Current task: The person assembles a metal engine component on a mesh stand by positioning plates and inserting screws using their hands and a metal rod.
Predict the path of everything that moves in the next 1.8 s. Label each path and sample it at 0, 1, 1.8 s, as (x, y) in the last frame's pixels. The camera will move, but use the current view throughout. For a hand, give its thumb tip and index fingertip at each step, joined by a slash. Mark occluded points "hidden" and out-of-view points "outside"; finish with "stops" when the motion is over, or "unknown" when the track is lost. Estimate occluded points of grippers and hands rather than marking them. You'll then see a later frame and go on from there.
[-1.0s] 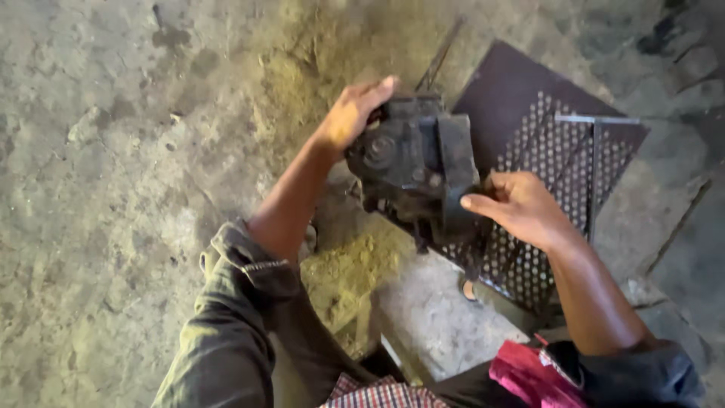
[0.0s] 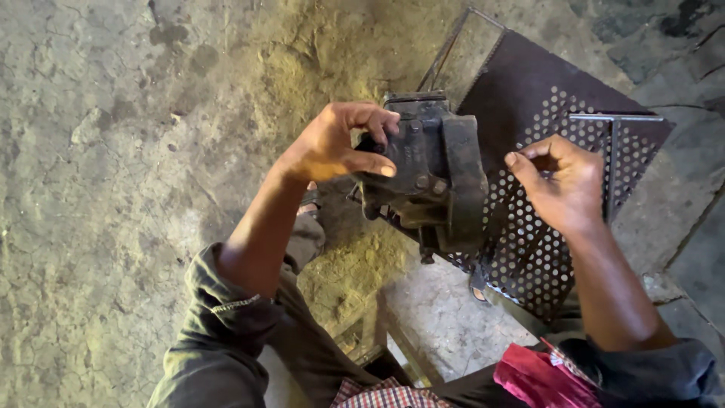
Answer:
metal T-handle socket wrench: (613, 165) (613, 173) (621, 118)
left hand: (391, 170)/(385, 140) (384, 103)/(382, 101) (424, 141)/(437, 125)
right hand: (512, 155)/(523, 157) (601, 174)/(627, 171) outside

